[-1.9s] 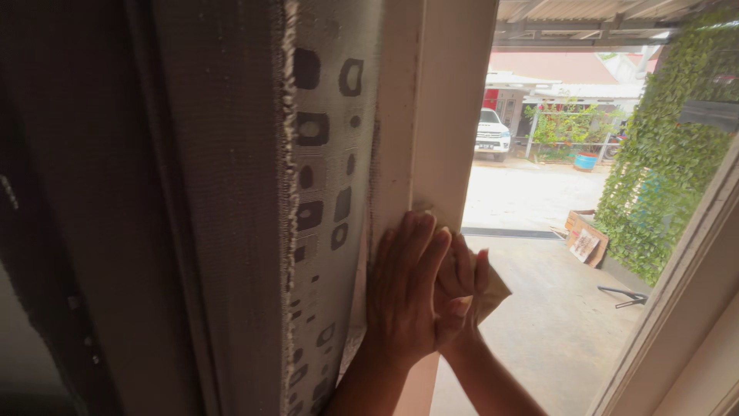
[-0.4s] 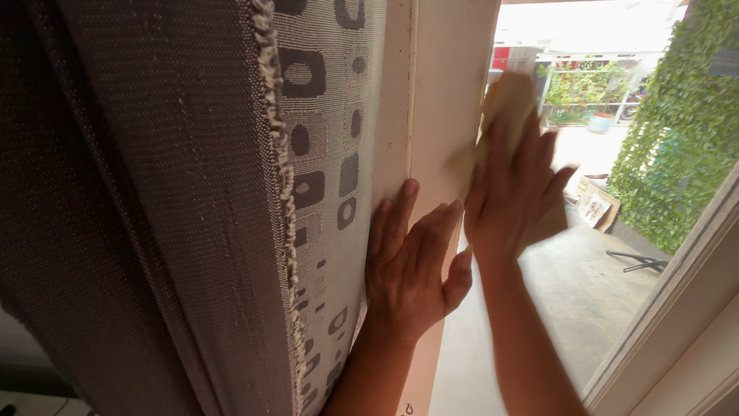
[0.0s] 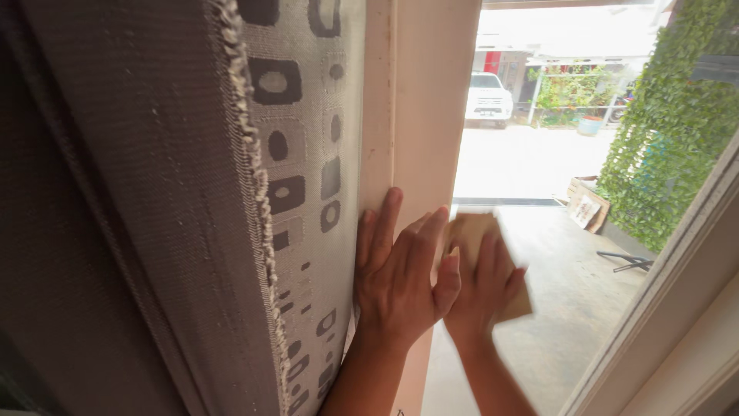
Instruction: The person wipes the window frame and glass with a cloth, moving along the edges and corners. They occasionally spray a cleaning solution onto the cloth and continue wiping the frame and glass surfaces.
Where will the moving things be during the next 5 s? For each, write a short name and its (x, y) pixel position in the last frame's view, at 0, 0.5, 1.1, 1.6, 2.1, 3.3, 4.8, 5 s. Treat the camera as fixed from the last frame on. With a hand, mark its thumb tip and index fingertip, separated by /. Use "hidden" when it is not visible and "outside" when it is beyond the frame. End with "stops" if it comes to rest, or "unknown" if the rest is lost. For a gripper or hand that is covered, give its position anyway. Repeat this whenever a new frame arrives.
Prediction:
yellow cleaning cloth: (485, 260) (487, 275) (561, 294) (667, 187) (508, 296) (618, 312) (458, 397) (464, 396)
left hand: (451, 248)/(441, 210) (455, 249)/(447, 215) (455, 240)/(444, 215) (457, 243)/(441, 219) (459, 244)/(446, 221) (442, 298)/(437, 282) (430, 288)/(424, 289) (430, 288)/(424, 292)
right hand: (449, 268)/(461, 242) (448, 282)/(463, 254) (474, 233)/(493, 200) (621, 199)/(651, 155) (464, 305)/(476, 281) (588, 318)/(616, 292) (440, 410)/(431, 388) (458, 407)/(445, 386)

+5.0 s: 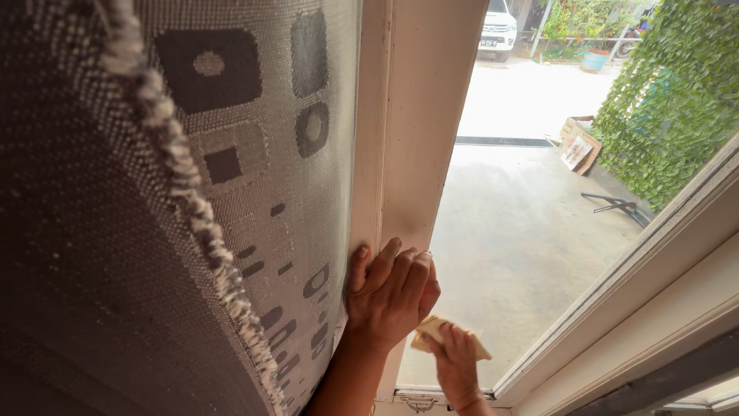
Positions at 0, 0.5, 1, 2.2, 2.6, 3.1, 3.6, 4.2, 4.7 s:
yellow cleaning cloth: (449, 337) (603, 177) (498, 332) (530, 331) (642, 191) (488, 299) (503, 221) (456, 299) (442, 331)
left hand: (428, 262)/(422, 264) (427, 255)/(421, 259) (430, 263)/(424, 262) (429, 275)/(421, 278) (424, 276)/(415, 275) (422, 279)/(416, 258) (420, 290)/(414, 261) (415, 300)/(409, 268) (414, 307)/(402, 270)
right hand: (442, 346)/(432, 329) (569, 211)/(598, 168) (484, 349)/(484, 329) (508, 343)/(512, 327) (586, 219)/(597, 184) (473, 311)/(456, 294) (474, 240)/(463, 218) (437, 308)/(425, 295) (404, 350)/(391, 343)

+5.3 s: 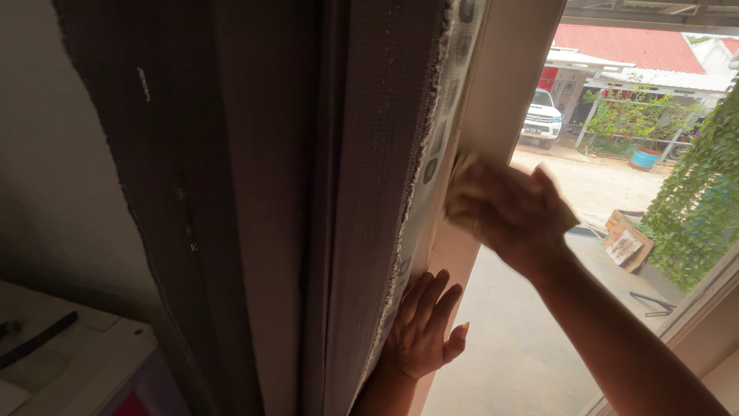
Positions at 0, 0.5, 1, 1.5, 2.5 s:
yellow cleaning cloth: (502, 199) (485, 255) (530, 105) (528, 118) outside
dark curtain with patterned gray panel: (294, 208) (294, 208) (294, 208) (294, 208) (300, 87)
left hand: (464, 324)/(457, 285) (463, 325)/(457, 289) (460, 321)/(455, 287) (459, 318)/(455, 285) (461, 76)/outside
right hand: (463, 214)/(462, 212) (458, 267)/(448, 258) (491, 120)/(488, 108) (483, 133)/(481, 125) outside

